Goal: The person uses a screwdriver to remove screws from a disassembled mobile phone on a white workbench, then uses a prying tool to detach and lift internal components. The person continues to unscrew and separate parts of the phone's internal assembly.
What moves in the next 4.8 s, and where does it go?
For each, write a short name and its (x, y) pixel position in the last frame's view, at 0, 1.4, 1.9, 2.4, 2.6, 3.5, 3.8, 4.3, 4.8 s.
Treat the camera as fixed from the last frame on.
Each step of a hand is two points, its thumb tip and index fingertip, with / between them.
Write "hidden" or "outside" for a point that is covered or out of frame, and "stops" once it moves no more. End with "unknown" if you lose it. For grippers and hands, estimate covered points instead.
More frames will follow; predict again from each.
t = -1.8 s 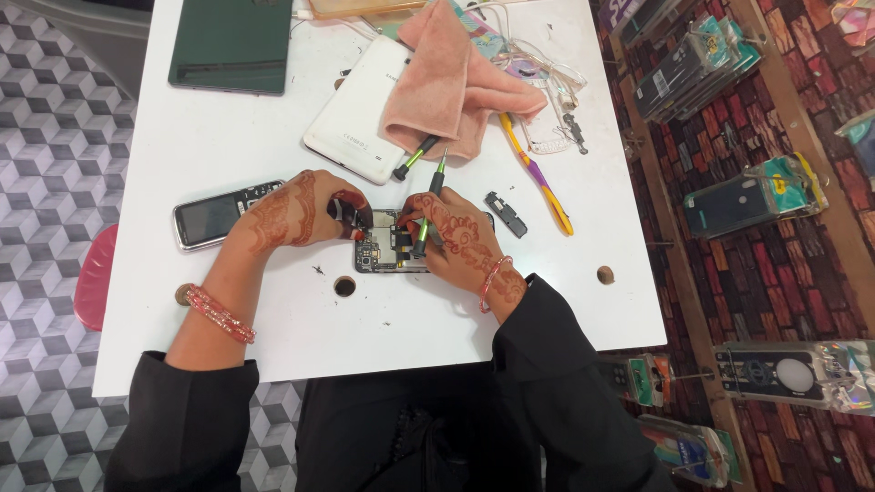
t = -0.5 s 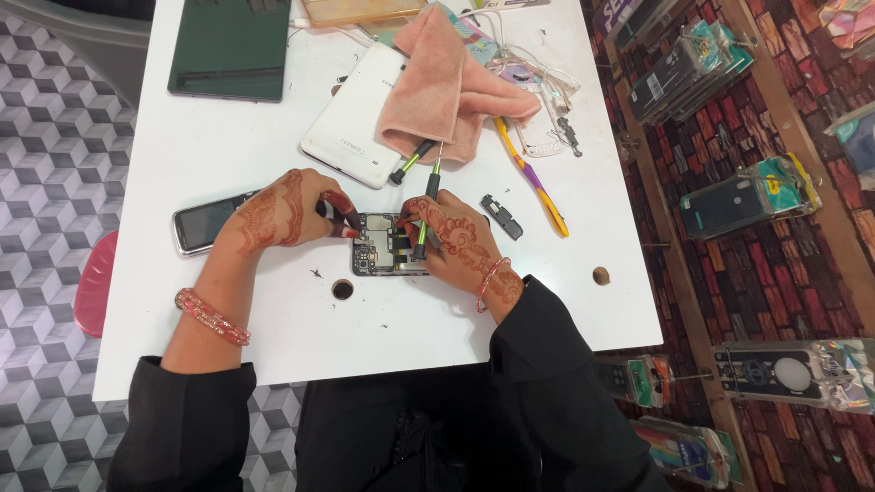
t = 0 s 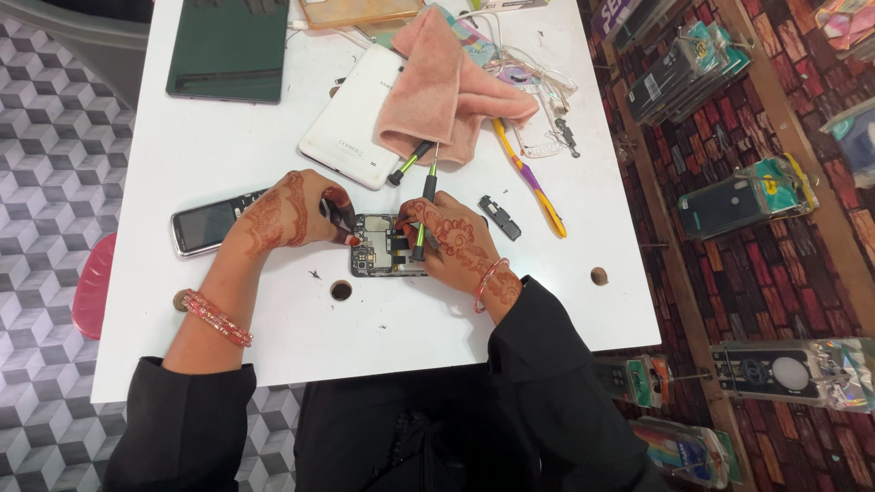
green and black precision screwdriver: (424, 213) (426, 226) (453, 211) (449, 210) (422, 221) (412, 249) (416, 249) (451, 193) (418, 203)
thin metal prying tool: (336, 219) (342, 216) (348, 216) (350, 215) (348, 213) (348, 212) (347, 211) (333, 192) (336, 196)
left hand: (346, 246)/(344, 218) (345, 245)/(347, 209) (345, 244)/(349, 209) (345, 234)/(351, 206) (345, 230)/(352, 207) (342, 231)/(349, 204) (342, 231)/(351, 205) (354, 213)/(352, 183) (354, 223)/(352, 195)
right hand: (432, 246)/(403, 222) (387, 248)/(392, 227) (449, 215)/(428, 189) (434, 201)/(422, 196) (408, 221)/(403, 211) (399, 252)/(388, 239) (399, 252)/(389, 239) (427, 192)/(435, 181) (409, 213)/(407, 194)

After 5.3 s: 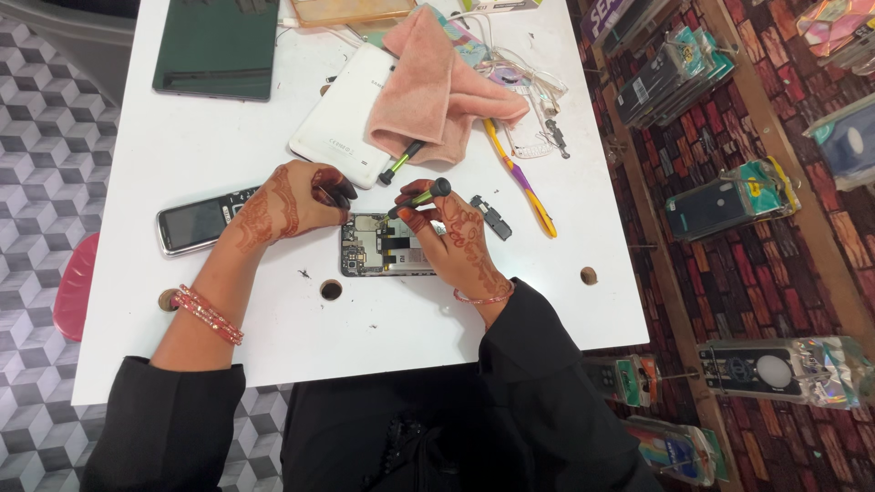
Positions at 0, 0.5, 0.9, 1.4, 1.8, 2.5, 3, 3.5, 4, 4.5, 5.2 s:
green and black precision screwdriver: (417, 200) (424, 201) (532, 184) (480, 176) (475, 170) (492, 170) (590, 176) (515, 181) (618, 187) (476, 188) (458, 194)
small black plastic phone speaker cover: (492, 219) (492, 219) (492, 219) (492, 219) (492, 219) (492, 219) (492, 219) (485, 208) (564, 172) (438, 222) (439, 235)
left hand: (348, 220)/(344, 198) (372, 252)/(371, 208) (384, 285)/(394, 212) (374, 285)/(389, 212) (406, 287)/(422, 233) (389, 278)/(403, 229) (383, 285)/(401, 228) (378, 280)/(393, 220) stops
right hand: (405, 213)/(407, 193) (413, 208)/(415, 196) (513, 178)/(519, 169) (469, 181)/(501, 140) (455, 192)/(494, 136) (470, 183)/(521, 136) (578, 174)/(619, 163) (474, 211)/(517, 170) (580, 173)/(594, 166) (465, 203)/(461, 198) (451, 208)/(449, 203)

